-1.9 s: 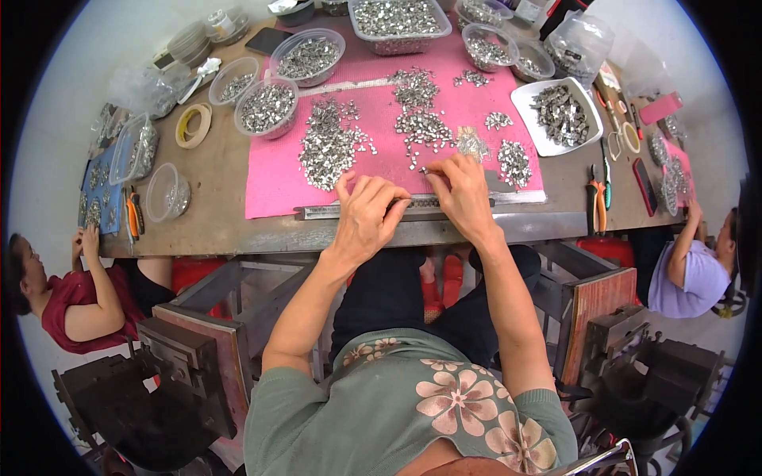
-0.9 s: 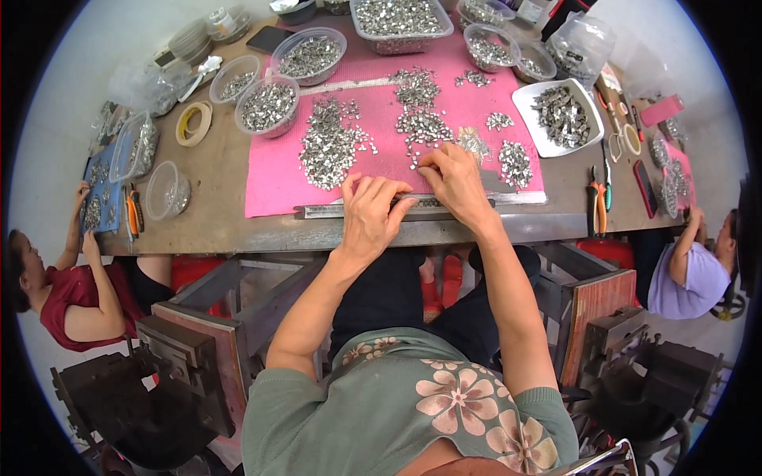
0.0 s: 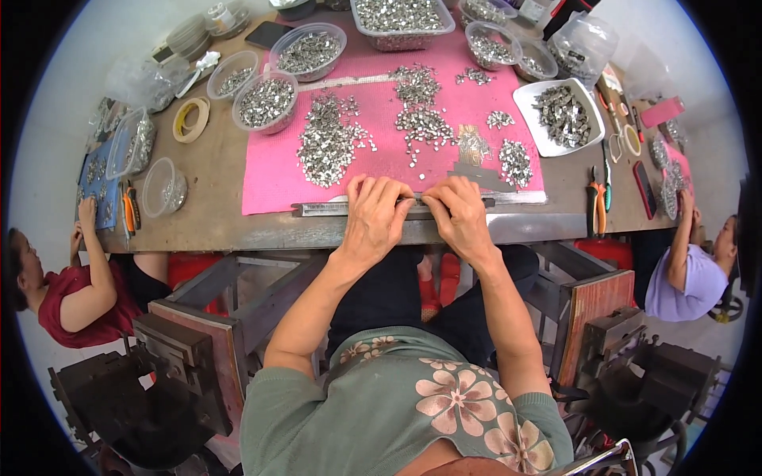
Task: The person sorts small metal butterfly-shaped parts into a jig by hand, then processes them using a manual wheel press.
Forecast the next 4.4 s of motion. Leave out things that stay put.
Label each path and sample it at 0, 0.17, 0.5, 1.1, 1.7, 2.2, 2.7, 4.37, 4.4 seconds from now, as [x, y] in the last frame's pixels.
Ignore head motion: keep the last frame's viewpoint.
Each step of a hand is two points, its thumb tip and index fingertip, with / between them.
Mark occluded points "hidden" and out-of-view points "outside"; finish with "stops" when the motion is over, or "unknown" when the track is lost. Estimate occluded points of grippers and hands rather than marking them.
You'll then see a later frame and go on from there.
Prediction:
left hand: [409, 199]/[406, 195] [409, 197]/[406, 193] [414, 201]/[411, 194] [422, 200]/[418, 195] [423, 205]/[423, 197] [424, 205]/[422, 196] [425, 206]/[420, 194] [403, 203]/[400, 196] [405, 202]/[401, 194]
right hand: [427, 198]/[429, 194] [427, 198]/[428, 194] [423, 177]/[425, 175] [436, 202]/[438, 196] [432, 171]/[423, 158] [442, 173]/[435, 164] [433, 170]/[438, 169] [448, 207]/[446, 199] [448, 207]/[446, 199]

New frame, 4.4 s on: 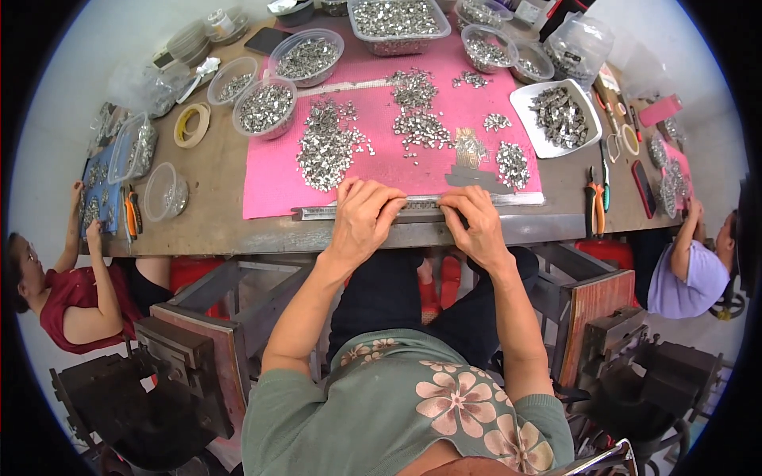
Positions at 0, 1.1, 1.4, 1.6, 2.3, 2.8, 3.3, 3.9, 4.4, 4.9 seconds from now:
left hand: [404, 205]/[399, 197] [404, 181]/[408, 172] [410, 172]/[406, 166] [411, 170]/[407, 163] [428, 196]/[426, 190] [408, 154]/[407, 150] [423, 191]/[422, 186] [441, 206]/[440, 199] [430, 201]/[430, 196] [449, 209]/[445, 198]
right hand: [447, 209]/[444, 201] [455, 184]/[446, 172] [435, 173]/[439, 169] [434, 175]/[438, 171] [450, 203]/[452, 198] [434, 165]/[440, 164] [456, 178]/[459, 176] [459, 205]/[461, 201] [435, 163]/[437, 160] [430, 158]/[432, 152]

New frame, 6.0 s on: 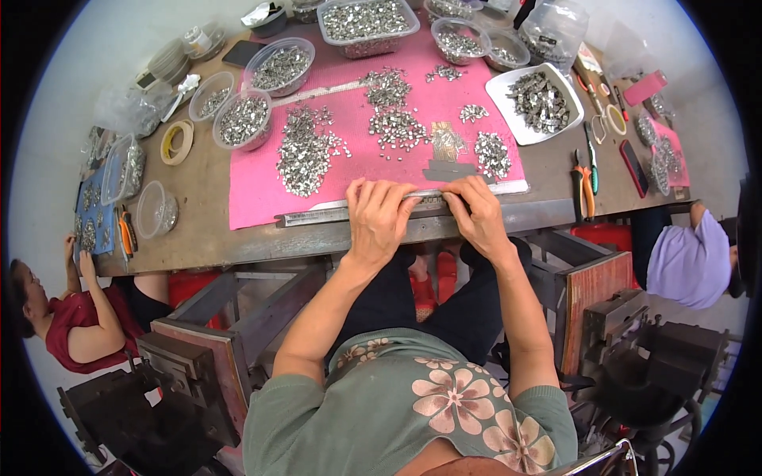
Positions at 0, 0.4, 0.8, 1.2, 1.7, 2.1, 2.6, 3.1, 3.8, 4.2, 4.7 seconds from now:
long hinged metal jig: [388, 209] [390, 207] [379, 209] [436, 203] [423, 211] [417, 211] [416, 219] [417, 213] [404, 211] stops
left hand: [416, 198]/[413, 188] [383, 197]/[379, 186] [299, 229]/[289, 210] [418, 217]/[424, 193] [409, 220]/[414, 200] [408, 223]/[414, 201] [412, 226]/[417, 209] [413, 223]/[417, 204] [324, 114]/[324, 106] [325, 107]/[318, 105] [317, 102]/[313, 99]
right hand: [445, 198]/[444, 191] [443, 194]/[446, 186] [456, 191]/[461, 182] [468, 198]/[478, 182] [431, 248]/[461, 218] [473, 197]/[479, 179] [464, 76]/[462, 75] [428, 149]/[430, 146] [424, 181]/[429, 177] [426, 178]/[432, 175] [445, 207]/[446, 203]

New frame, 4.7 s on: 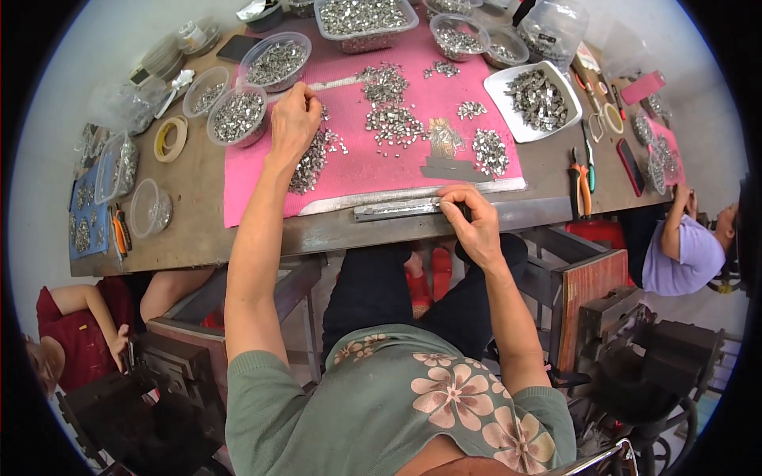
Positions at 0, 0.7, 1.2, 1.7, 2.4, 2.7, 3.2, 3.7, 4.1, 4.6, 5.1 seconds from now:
left hand: [313, 97]/[308, 94] [373, 170]/[379, 166] [374, 174]/[374, 169] [365, 168]/[366, 164] [157, 178]/[149, 172] [312, 113]/[311, 105] [361, 110]/[359, 106] [380, 155]/[378, 151] [381, 167]/[380, 161] [422, 203]/[422, 198] [424, 207]/[425, 201]
right hand: [442, 204]/[444, 200] [446, 216]/[446, 203] [451, 212]/[447, 203] [451, 211]/[446, 203] [457, 204]/[452, 199] [451, 138]/[447, 133] [412, 91]/[413, 87] [425, 129]/[429, 127] [426, 172]/[426, 168] [433, 173]/[435, 167] [460, 187]/[459, 188]

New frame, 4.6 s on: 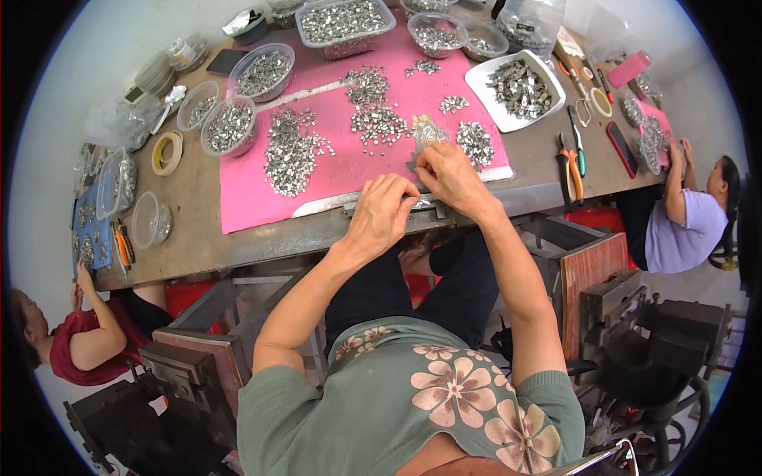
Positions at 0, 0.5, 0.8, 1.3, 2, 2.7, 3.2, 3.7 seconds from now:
left hand: [411, 199]/[410, 194] [413, 202]/[413, 197] [412, 204]/[413, 197] [419, 209]/[415, 194] [405, 214]/[405, 191] stops
right hand: [421, 170]/[423, 164] [448, 181]/[448, 183] [451, 183]/[449, 183] [446, 185]/[445, 186] [421, 201]/[425, 197] stops

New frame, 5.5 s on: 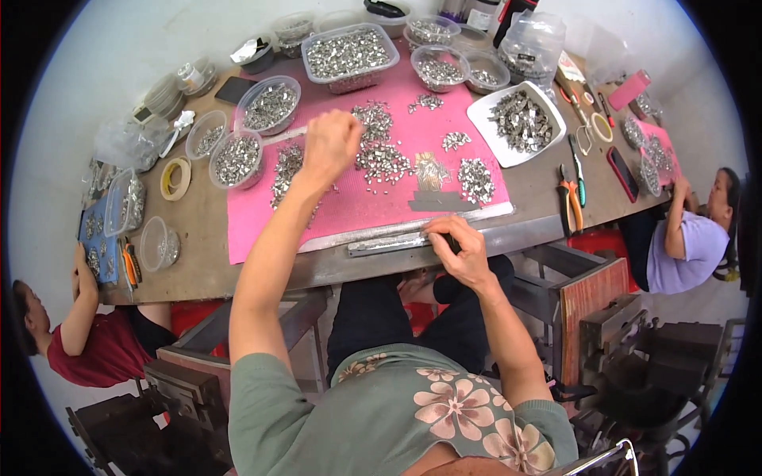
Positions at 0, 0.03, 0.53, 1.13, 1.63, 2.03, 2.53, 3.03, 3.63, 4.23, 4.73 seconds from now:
left hand: [352, 128]/[345, 127] [366, 143]/[359, 141] [391, 209]/[393, 205] [394, 220]/[394, 217] [400, 228]/[400, 224] [407, 237]/[406, 232] [407, 245]/[409, 233] [419, 181]/[422, 175] [416, 181]/[420, 175] [420, 187]/[422, 181] [415, 184]/[415, 177]
right hand: [433, 234]/[432, 229] [438, 231]/[438, 226] [440, 202]/[439, 197] [429, 234]/[431, 232] [431, 237]/[428, 231] [438, 229]/[435, 223] [440, 229]/[434, 224] [434, 191]/[437, 185] [448, 203]/[450, 199] [440, 198]/[443, 193] [432, 198]/[439, 195]

